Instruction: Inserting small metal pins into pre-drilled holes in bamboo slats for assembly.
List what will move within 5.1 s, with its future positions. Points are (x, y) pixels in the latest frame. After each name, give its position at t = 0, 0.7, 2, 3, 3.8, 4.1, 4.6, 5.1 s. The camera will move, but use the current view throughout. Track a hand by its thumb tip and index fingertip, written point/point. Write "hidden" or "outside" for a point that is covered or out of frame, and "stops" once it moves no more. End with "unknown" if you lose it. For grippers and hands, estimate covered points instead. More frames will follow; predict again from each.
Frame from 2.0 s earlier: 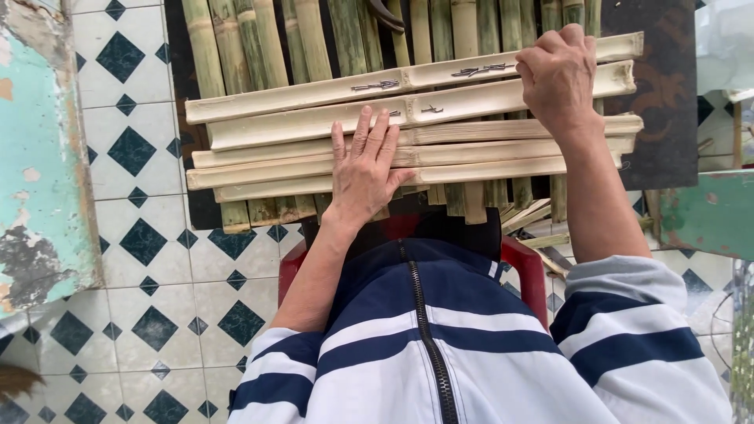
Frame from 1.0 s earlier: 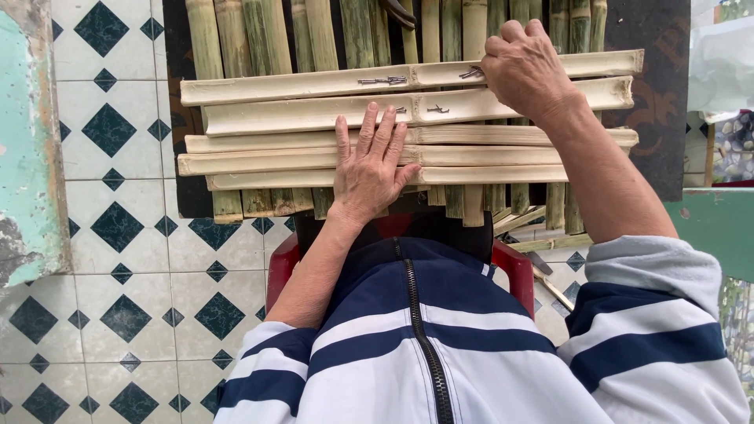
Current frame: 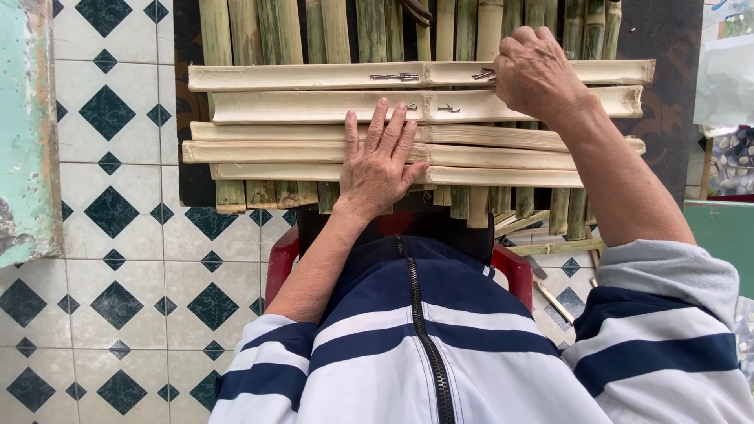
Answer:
long split bamboo slat: (422, 74) (422, 74) (422, 74) (422, 74) (422, 74) (445, 65) (432, 39) (434, 38)
wide split bamboo slat: (426, 106) (426, 106) (426, 106) (426, 106) (426, 106) (426, 106) (435, 93) (434, 98)
left hand: (432, 162)/(414, 121) (397, 123)/(393, 105) (365, 67)/(368, 74) (363, 77)/(372, 86) (352, 109)/(350, 100) (335, 72)/(326, 60) (351, 83)/(336, 83) (352, 108)/(343, 97)
right hand: (502, 72)/(515, 75) (465, 101)/(470, 104) (417, 143)/(422, 123) (419, 143)/(424, 125) (428, 73)/(433, 66) (421, 70)/(423, 55) (422, 39)/(431, 36) (415, 85)/(421, 91)

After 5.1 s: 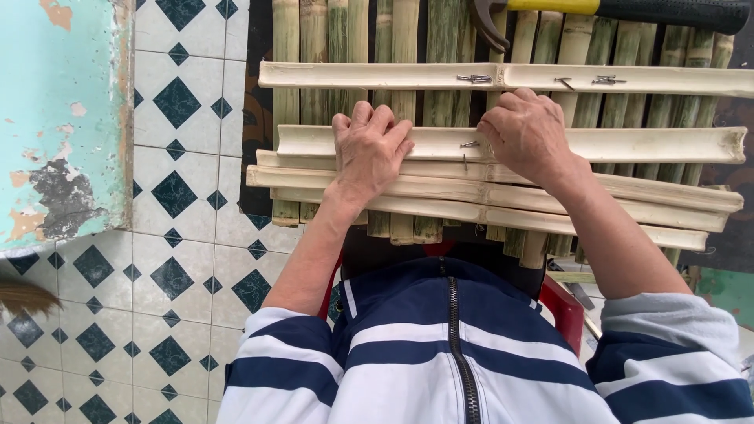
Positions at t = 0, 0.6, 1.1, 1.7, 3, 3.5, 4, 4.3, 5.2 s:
left hand: (414, 142)/(406, 130) (413, 155)/(405, 142) (421, 226)/(417, 228) (401, 236)/(398, 253) (408, 240)/(423, 258) (409, 239)/(425, 257) (412, 238)/(428, 257) (411, 237)/(427, 257) (396, 229)/(406, 248)
right hand: (482, 120)/(488, 126) (478, 119)/(484, 123) (505, 99)/(503, 104) (483, 257)/(481, 257) (454, 237)/(473, 223) (491, 212)/(484, 198) (467, 208)/(469, 191) (457, 207)/(463, 188) (458, 253)/(443, 236)

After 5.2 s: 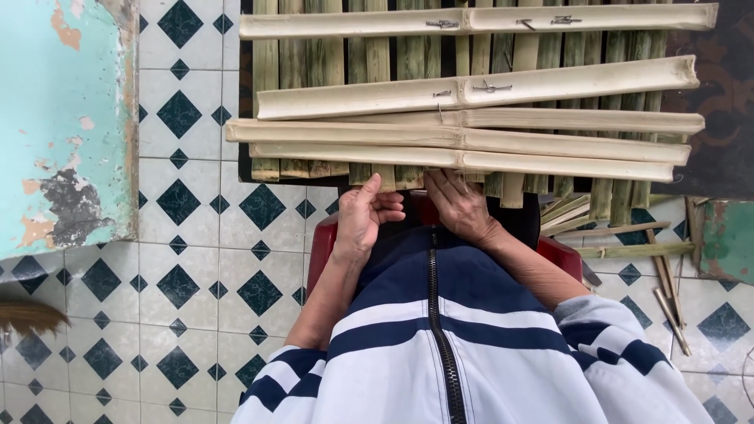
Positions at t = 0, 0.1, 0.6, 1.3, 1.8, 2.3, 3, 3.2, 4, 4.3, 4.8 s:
narrow split bamboo slat: (462, 159) (462, 159) (462, 159) (460, 162) (460, 168) (457, 174) (459, 171) (459, 171) (466, 157) stops
left hand: (377, 176)/(388, 194) (377, 178)/(386, 196) (379, 179)/(385, 200) (418, 164)/(410, 173) (425, 151)/(421, 122) (438, 147)/(434, 110) (436, 134)/(428, 99) (434, 131)/(427, 97) (436, 141)/(428, 117) (441, 157)/(427, 129) (437, 155)/(425, 127)
right hand: (439, 195)/(422, 180) (437, 197)/(417, 188) (457, 122)/(453, 124) (475, 139)/(477, 139) (455, 192)/(459, 199) (477, 183)/(487, 176) (492, 164)/(487, 172) (488, 165)/(489, 175) (473, 139)/(480, 141) (441, 109)/(446, 112) (436, 111)/(443, 115)

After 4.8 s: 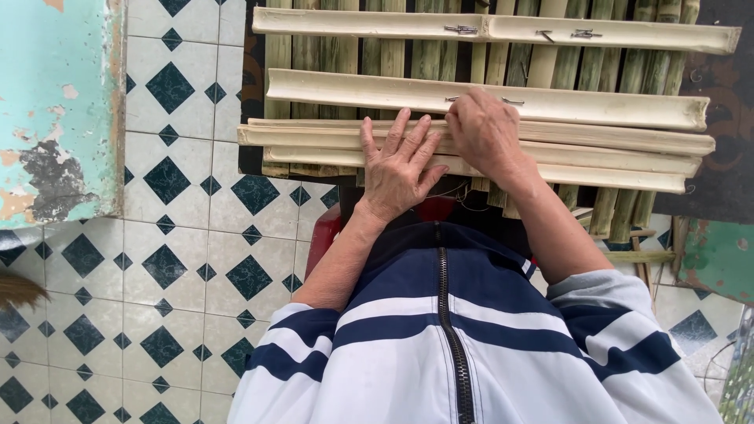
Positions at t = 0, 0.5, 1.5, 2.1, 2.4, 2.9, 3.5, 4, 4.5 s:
long split bamboo slat: (495, 29) (495, 29) (495, 29) (495, 29) (499, 32) (489, 52) (488, 63) stops
left hand: (450, 165)/(440, 135) (451, 174)/(447, 134) (465, 172)/(462, 124) (446, 99)/(438, 69) (421, 49)/(429, 15) (406, 65)/(403, 49) (410, 66)/(406, 55) (427, 66)/(422, 57) (436, 70)/(433, 37)
right hand: (450, 117)/(457, 121) (489, 80)/(494, 85) (595, 87)/(590, 84) (605, 63)/(605, 62) (585, 48)/(601, 21) (584, 48)/(578, 45) (587, 54)/(581, 53) (603, 57)/(595, 55) (598, 61)/(597, 56)

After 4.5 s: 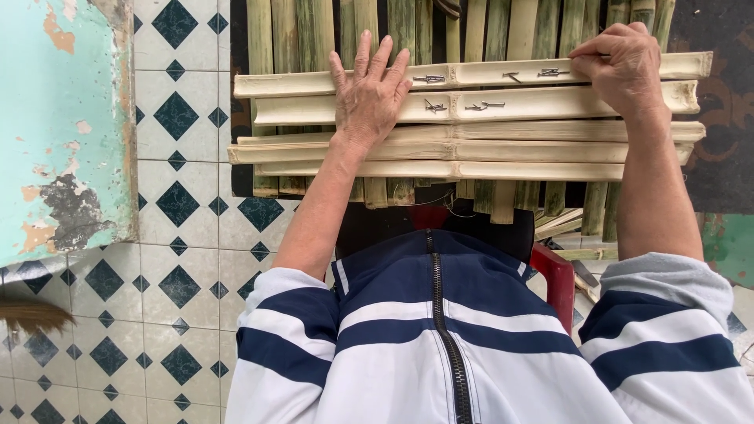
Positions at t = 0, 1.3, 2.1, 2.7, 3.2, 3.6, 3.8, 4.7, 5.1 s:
right hand: (574, 59)/(573, 54) (526, 65)/(530, 72) (507, 61)/(521, 70) (496, 57)/(511, 64) (513, 73)/(523, 84) (529, 85)/(538, 91) (535, 75)/(535, 87) (526, 88)/(531, 100) (516, 95)/(521, 102)

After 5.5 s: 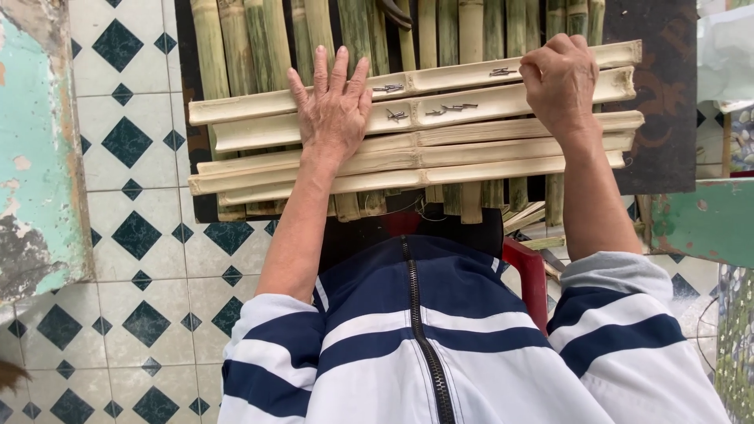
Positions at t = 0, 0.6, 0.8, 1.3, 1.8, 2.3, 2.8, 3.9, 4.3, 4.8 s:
left hand: (370, 91)/(367, 58) (371, 92)/(364, 57) (369, 91)/(364, 57) (362, 91)/(367, 73) (376, 90)/(368, 86) (351, 90)/(361, 98) (371, 100)/(367, 99) (351, 81)/(364, 84) (370, 111)/(361, 99) (372, 109)/(362, 71)
right hand: (528, 59)/(525, 63) (424, 81)/(425, 62) (406, 89)/(410, 56) (414, 99)/(414, 72) stops

